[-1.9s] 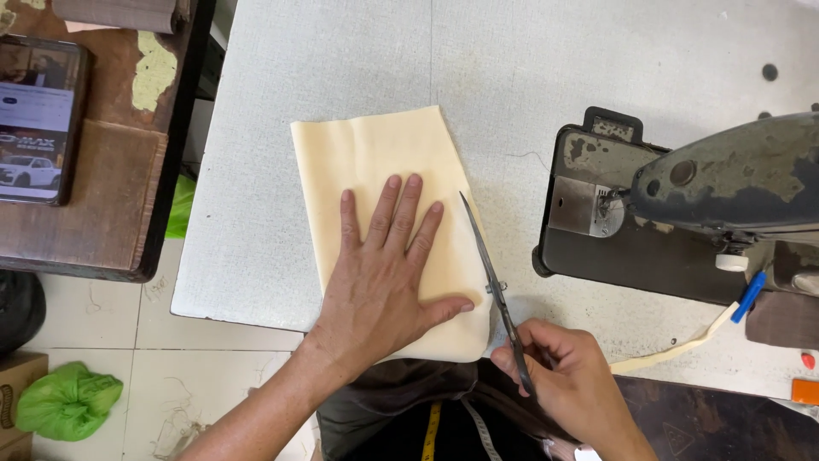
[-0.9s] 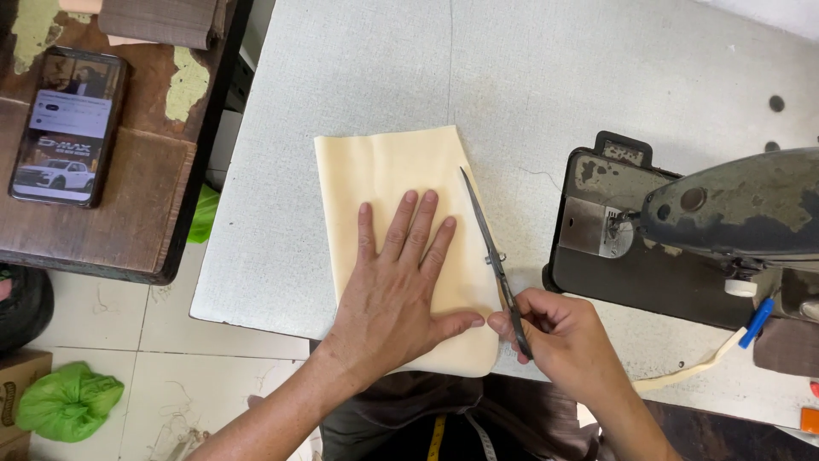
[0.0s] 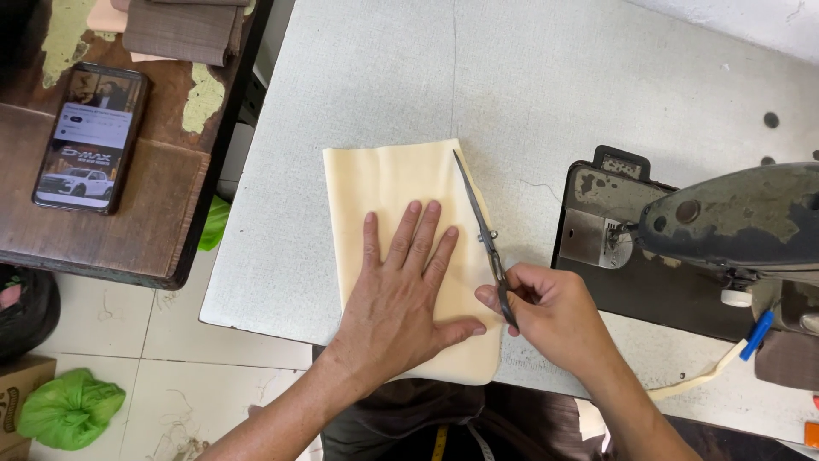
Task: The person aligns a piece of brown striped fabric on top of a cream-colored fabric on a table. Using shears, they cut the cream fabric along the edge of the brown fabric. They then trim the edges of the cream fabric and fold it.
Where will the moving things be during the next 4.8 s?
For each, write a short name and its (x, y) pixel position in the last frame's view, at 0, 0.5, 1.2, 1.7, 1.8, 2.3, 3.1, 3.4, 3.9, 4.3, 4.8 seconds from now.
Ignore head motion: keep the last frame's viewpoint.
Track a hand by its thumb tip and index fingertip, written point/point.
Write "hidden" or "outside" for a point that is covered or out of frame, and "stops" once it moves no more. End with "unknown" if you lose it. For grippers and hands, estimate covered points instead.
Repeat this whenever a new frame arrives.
cream fabric piece: (413, 259) (416, 260) (418, 263) (413, 257) (412, 260) (399, 277) (371, 295) (369, 293) (370, 296) (371, 293) (379, 292)
metal tailor's shears: (488, 236) (531, 205) (505, 262) (506, 215) (539, 220) (555, 460) (504, 386) (501, 402) (502, 386) (513, 390) (518, 383)
thin cream fabric strip: (479, 199) (520, 233) (536, 225) stops
left hand: (487, 329)/(457, 227) (487, 331)/(458, 226) (487, 338)/(456, 232) (484, 333)/(454, 229) (485, 330)/(449, 227) (474, 308)/(463, 235) (468, 311)/(422, 241) (469, 311)/(422, 241) (468, 310)/(421, 240) (470, 311)/(422, 240) (476, 324)/(434, 243)
right hand: (478, 291)/(505, 316) (522, 238)/(524, 274) (515, 313)/(542, 341) (501, 251)/(516, 282) (530, 251)/(543, 295) outside (496, 454)/outside outside (489, 447)/outside (509, 457)/outside (514, 449)/outside

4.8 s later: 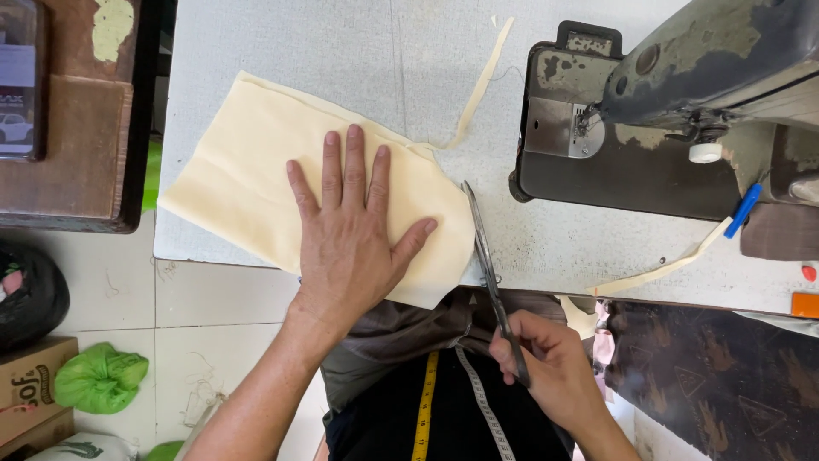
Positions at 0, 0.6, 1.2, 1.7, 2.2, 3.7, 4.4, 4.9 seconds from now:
cream fabric piece: (322, 192) (324, 185) (327, 178) (329, 173) (322, 177) (361, 147) (468, 176) (478, 188)
metal tailor's shears: (491, 280) (491, 284) (490, 283) (481, 270) (468, 259) (771, 320) (692, 187) (692, 187)
left hand: (437, 222)/(383, 142) (435, 235)/(400, 148) (430, 243)/(411, 151) (431, 244)/(413, 152) (433, 247)/(410, 157) (679, 394)/(707, 343) (508, 220)/(472, 132) (519, 196)/(528, 180)
right hand: (490, 342)/(502, 360) (497, 347)/(514, 363) (497, 345)/(537, 358) (487, 334)/(515, 352) (472, 316)/(491, 346) (750, 366)/(790, 415) (778, 276)/(784, 258) outside

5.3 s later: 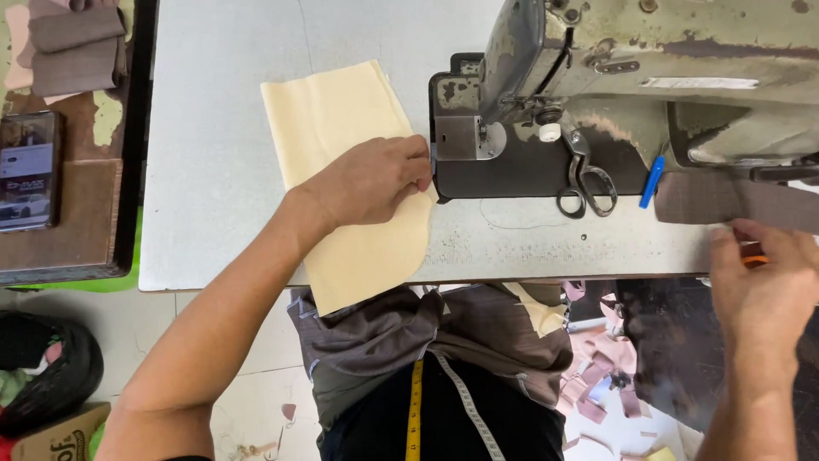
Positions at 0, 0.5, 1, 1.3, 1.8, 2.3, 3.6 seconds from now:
cream fabric piece: (349, 183) (350, 181) (342, 188) (338, 191) (314, 214) (277, 221) (284, 214)
left hand: (418, 182)/(420, 193) (402, 175)/(392, 171) (399, 175)/(392, 184) (379, 173)/(377, 183) (181, 248)/(203, 245) (389, 177)/(392, 196) (374, 160)/(367, 183)
right hand: (727, 231)/(737, 223) (437, 204)/(437, 188) (423, 188)/(423, 169) (414, 164)/(407, 165) (449, 171)/(443, 173) (402, 212)/(392, 206) (381, 183)/(383, 180)

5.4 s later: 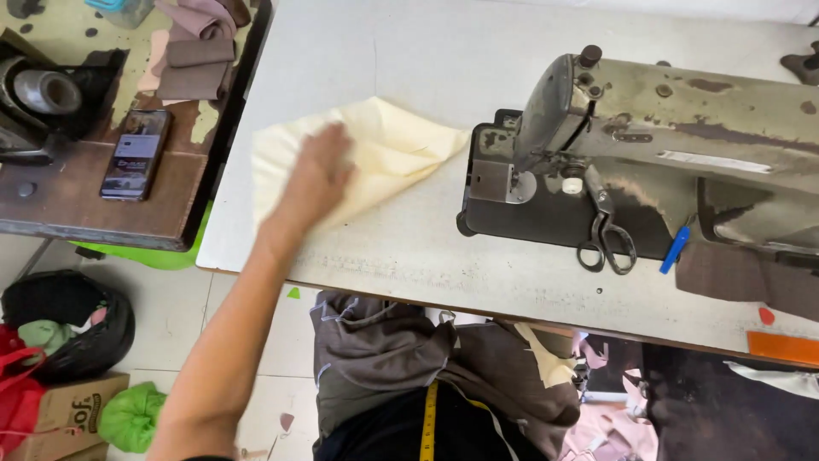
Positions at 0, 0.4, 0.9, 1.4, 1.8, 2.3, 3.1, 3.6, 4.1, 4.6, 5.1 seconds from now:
cream fabric piece: (346, 160) (392, 244) (375, 235) (367, 244) (363, 222) (353, 213) (375, 213) (364, 212) (357, 202) (366, 214) (399, 251)
metal tailor's shears: (603, 215) (603, 215) (603, 215) (603, 215) (603, 215) (633, 239) (618, 204) stops
left hand: (343, 185)/(353, 149) (384, 224)/(394, 201) (369, 205)/(378, 169) (383, 220)/(383, 176) (439, 235)/(439, 185) (400, 182)/(390, 137) (324, 308)/(323, 234) (324, 309)/(321, 268) (347, 154)/(331, 119) (284, 301)/(298, 283) (351, 211)/(346, 169)

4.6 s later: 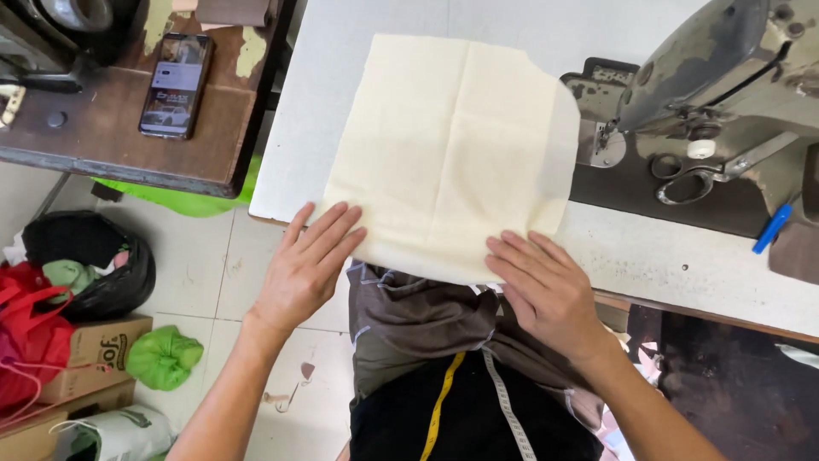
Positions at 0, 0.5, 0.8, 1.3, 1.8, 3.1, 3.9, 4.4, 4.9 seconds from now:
cream fabric piece: (450, 160) (477, 204) (494, 191) (464, 188) (458, 198) (470, 190) (461, 186) (461, 188) (456, 171)
left hand: (353, 250)/(371, 232) (423, 157)/(422, 109) (429, 134)/(438, 92) (423, 116)/(437, 83) (410, 119)/(417, 71) (523, 155)/(514, 156) (528, 164)/(526, 162) (532, 161)/(522, 164) (531, 180)/(522, 124)
right hand: (497, 277)/(483, 260) (553, 243)/(582, 187) (580, 248)/(601, 209) (567, 298)/(555, 295) (485, 296)/(483, 282) (497, 293)/(488, 296) (484, 290)/(478, 279) (488, 289)/(477, 289) (520, 240)/(527, 218)

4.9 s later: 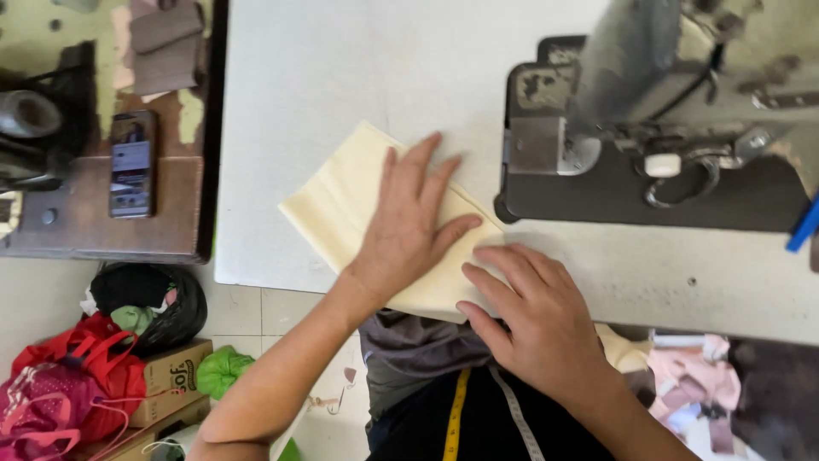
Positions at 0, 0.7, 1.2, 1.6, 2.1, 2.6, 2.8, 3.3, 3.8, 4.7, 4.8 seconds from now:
cream fabric piece: (390, 224) (398, 222) (415, 223) (411, 232) (409, 228) (420, 226) (420, 220) (419, 212) (382, 208) (372, 203) (372, 204)
small red tailor's chalk: hidden hidden hidden hidden hidden hidden outside outside (733, 314) hidden hidden
left hand: (479, 218)/(457, 157) (348, 129)/(334, 129) (392, 108)/(375, 87) (368, 130)/(363, 77) (362, 127)/(369, 88) (370, 125)/(369, 86) (430, 186)/(423, 142) (484, 243)/(461, 165) (466, 248)/(448, 173) stops
right hand: (462, 302)/(468, 274) (489, 344)/(482, 333) (445, 327)/(435, 307) (449, 327)/(445, 311) (447, 326)/(445, 316) (450, 323)/(449, 323) (452, 320)/(451, 310) outside (765, 286)/(768, 276) (485, 250)/(483, 257) (547, 282)/(544, 283)

